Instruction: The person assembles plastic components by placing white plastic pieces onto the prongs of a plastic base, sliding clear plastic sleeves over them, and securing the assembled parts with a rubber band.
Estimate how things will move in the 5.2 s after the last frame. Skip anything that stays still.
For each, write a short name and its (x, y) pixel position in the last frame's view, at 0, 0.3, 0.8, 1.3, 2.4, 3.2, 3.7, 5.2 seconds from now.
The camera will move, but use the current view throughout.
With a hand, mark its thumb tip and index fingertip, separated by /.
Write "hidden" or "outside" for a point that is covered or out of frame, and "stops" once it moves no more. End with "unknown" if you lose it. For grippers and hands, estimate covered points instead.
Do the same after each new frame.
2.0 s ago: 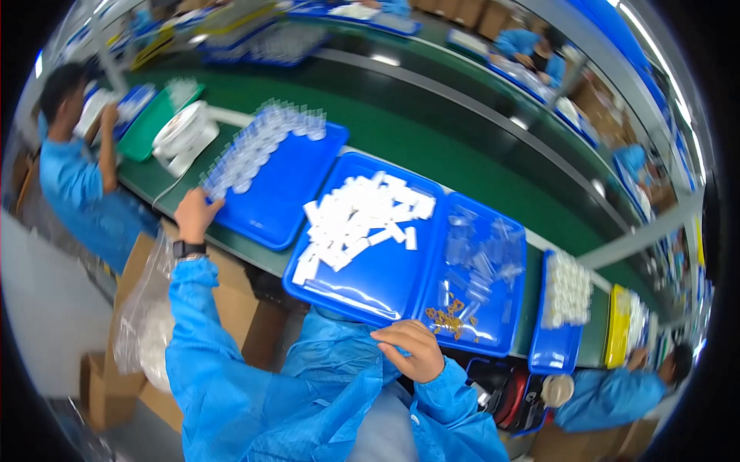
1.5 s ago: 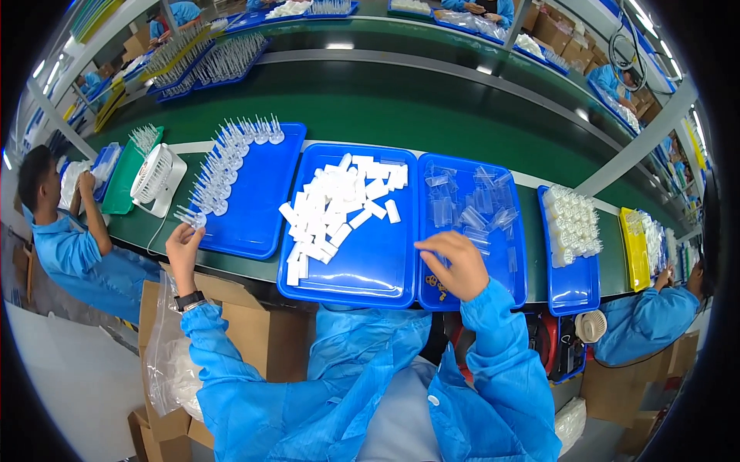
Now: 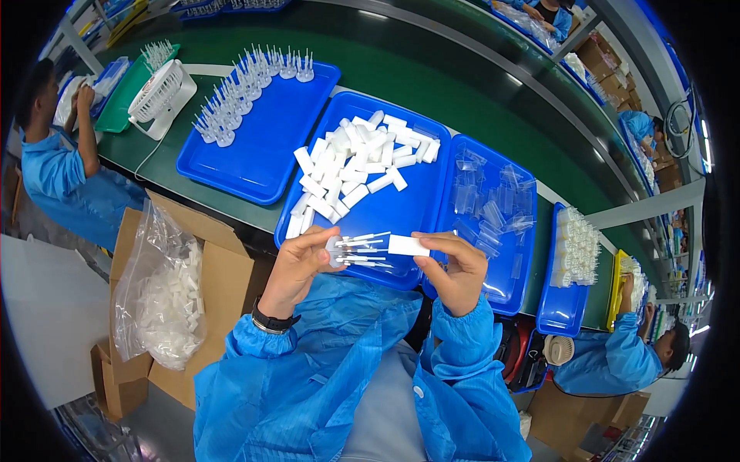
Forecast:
clear plastic pronged base: (350, 251) (353, 257) (355, 270) (357, 270) (338, 251) (335, 254) (338, 256) (351, 263)
white plastic piece: (408, 245) (409, 251) (386, 267) (363, 262) (341, 240) (340, 241) (346, 245) hidden
white plastic piece: hidden hidden hidden hidden (395, 243) (395, 251) (378, 259) (360, 271)
left hand: (329, 252)/(339, 229) (336, 259)/(344, 235) (347, 275)/(354, 249) (343, 276)/(349, 249) (320, 254)/(324, 229) (321, 255)/(324, 232) (326, 259)/(331, 235) (337, 267)/(340, 241)
right hand: (414, 259)/(420, 240) (415, 263)/(421, 251) (404, 275)/(404, 262) (402, 227)/(392, 211) (407, 250)/(399, 233) (413, 260)/(404, 245) (395, 270)/(392, 255) (362, 192)/(362, 180)

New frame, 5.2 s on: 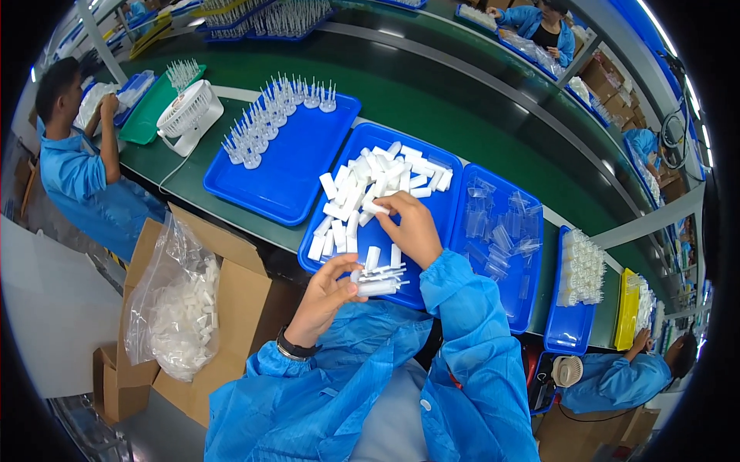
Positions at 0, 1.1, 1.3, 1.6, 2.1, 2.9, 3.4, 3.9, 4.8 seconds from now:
clear plastic pronged base: (369, 282) (363, 279) (367, 285) (364, 285) (348, 285) (348, 275) (351, 277) (359, 289) (353, 277)
white plastic piece: (377, 289) (375, 291) (382, 295) (377, 296) (358, 294) (360, 285) (363, 286) (372, 301) (364, 288)
white plastic piece: (377, 208) (399, 279) (385, 284) (375, 282) (356, 282) (358, 270) (362, 270) hidden hidden
white plastic piece: (372, 258) (372, 258) (372, 258) (372, 258) (372, 257) (390, 249) (398, 264) (375, 282) (360, 273)
left hand: (356, 285)/(358, 261) (358, 292)/(355, 261) (365, 298)/(365, 268) (364, 297)/(365, 271) (339, 292)/(341, 267) (340, 287)/(340, 259) (343, 289)/(342, 259) (353, 301)/(357, 271) (343, 285)/(347, 263)
right hand: (380, 217)/(380, 205) (412, 289)/(412, 273) (398, 294)/(397, 281) (386, 294)/(386, 284) (376, 253)/(375, 234) (392, 250)/(389, 231) (411, 270)/(412, 247) (394, 291)/(396, 276) (395, 258)/(399, 246)

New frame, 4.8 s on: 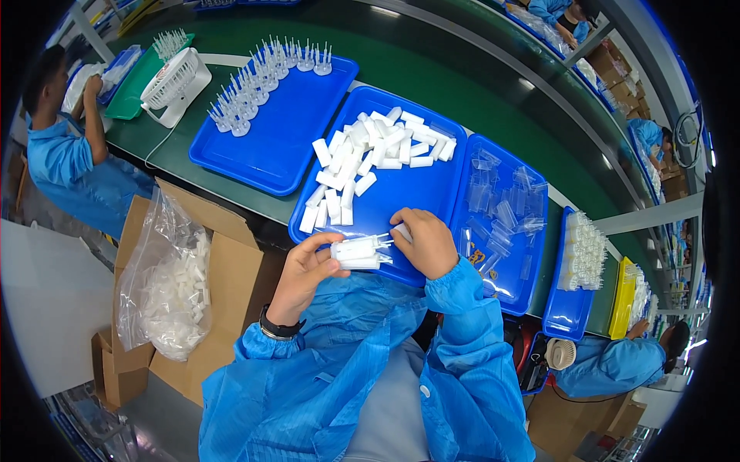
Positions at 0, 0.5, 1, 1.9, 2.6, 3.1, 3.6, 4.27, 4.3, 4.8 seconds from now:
clear plastic pronged base: (348, 253) (355, 254) (358, 259) (358, 260) (366, 275) (366, 259) (370, 268) stops
white plastic piece: (356, 248) (364, 255) (367, 262) (367, 264) hidden hidden hidden hidden hidden hidden
white plastic piece: (402, 233) (419, 231) (411, 237) (398, 242) hidden hidden hidden hidden hidden hidden
clear plastic sleeve: hidden hidden hidden hidden hidden (478, 243) (423, 258) (405, 263) stops
left hand: (337, 261)/(342, 237) (345, 267)/(345, 242) (349, 274)/(352, 246) (348, 275)/(351, 244) (354, 288)/(359, 253) (358, 278)/(362, 241) (362, 284)/(371, 252) (378, 280)/(378, 259) stops
right hand: (393, 232)/(398, 220) (429, 223)/(433, 217) (421, 223)/(426, 223) (416, 248)/(412, 232) (417, 258)/(411, 246) (466, 239)/(478, 237) (424, 268)/(425, 249) (401, 270)/(409, 247) (403, 268)/(411, 246) (408, 272)/(408, 254)

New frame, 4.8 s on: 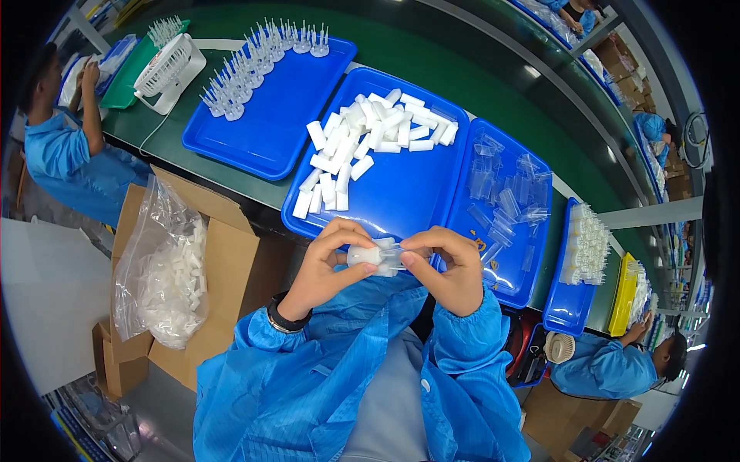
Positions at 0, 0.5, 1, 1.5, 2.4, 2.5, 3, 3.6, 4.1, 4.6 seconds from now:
clear plastic pronged base: (367, 258) (364, 254) (360, 251) (351, 249) (367, 259) (369, 256) (369, 251) (370, 257) (369, 259) (372, 264)
clear plastic sleeve: hidden hidden hidden hidden hidden (491, 227) (439, 244) (414, 249) (405, 251) (410, 258)
left hand: (371, 270)/(373, 247) (371, 264)/(372, 243) (369, 256)/(370, 242) (330, 237)/(346, 222) (357, 261)/(362, 243) (361, 262)/(367, 240) (361, 267)/(369, 238) (374, 268)/(372, 245) (380, 268)/(378, 250) (382, 275)/(382, 254)
right hand: (404, 261)/(405, 242) (402, 269)/(406, 237) (400, 263)/(408, 230) (413, 260)/(414, 236) (480, 224)/(484, 215) (488, 226)/(494, 219) (449, 252)/(450, 232) (415, 259)/(421, 238) (415, 262)/(415, 241) (421, 267)/(419, 244)

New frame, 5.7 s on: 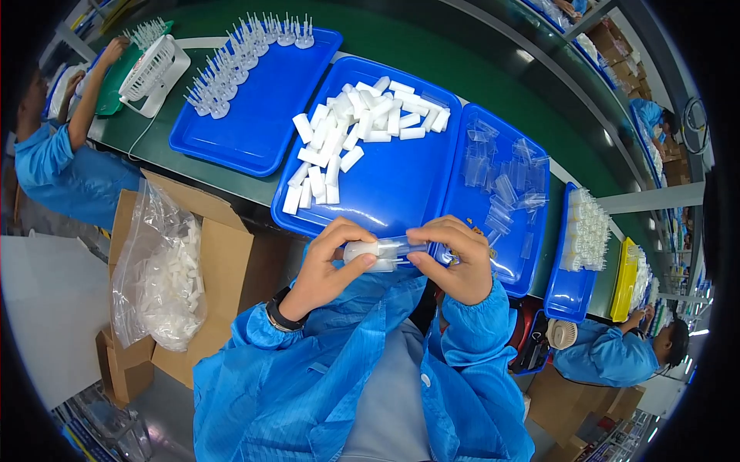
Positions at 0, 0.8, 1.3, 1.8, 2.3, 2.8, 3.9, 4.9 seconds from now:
clear plastic sleeve: (402, 246) (398, 247) (398, 245) (400, 249) (398, 249) (396, 249) (399, 247) (381, 251)
left hand: (371, 259)/(371, 242) (369, 257)/(369, 246) (370, 259)/(366, 240) (371, 264)/(368, 243) (370, 261)/(365, 246) (365, 260)/(363, 244) (367, 264)/(364, 244) (337, 243)/(362, 237)
right hand: (409, 262)/(412, 236) (405, 260)/(409, 233) (400, 260)/(402, 228) (409, 263)/(407, 237) (407, 261)/(407, 237) (403, 262)/(406, 239) (406, 258)/(407, 234) (395, 264)/(395, 241)

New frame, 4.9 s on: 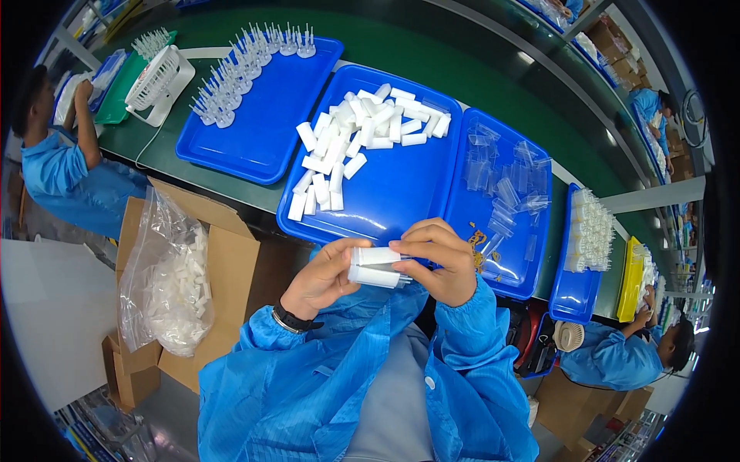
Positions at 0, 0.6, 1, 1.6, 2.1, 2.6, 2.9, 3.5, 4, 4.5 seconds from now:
clear plastic pronged base: (367, 267) (362, 260) (366, 257) (371, 255) (370, 258) (369, 258) (367, 255) (362, 259) (356, 255) (351, 264)
clear plastic sleeve: hidden (500, 226) (505, 220) (425, 256) (402, 256) (409, 254) (407, 252) (403, 255) (407, 251) (380, 257)
left hand: (342, 248)/(367, 242) (354, 269)/(353, 248) (361, 272)/(360, 242) (371, 273)/(372, 246) (383, 270)/(383, 248) (377, 270)/(379, 249) (377, 268)/(378, 247) (373, 264)/(371, 253) (337, 241)/(359, 230) (324, 241)/(351, 244)
right hand: (398, 268)/(398, 245) (490, 225)/(495, 217) (495, 221)/(502, 210) (420, 256)/(422, 244) (395, 271)/(400, 245) (415, 270)/(417, 231) (413, 268)/(417, 239) (412, 264)/(412, 241) (416, 265)/(420, 241) (405, 273)/(407, 256)

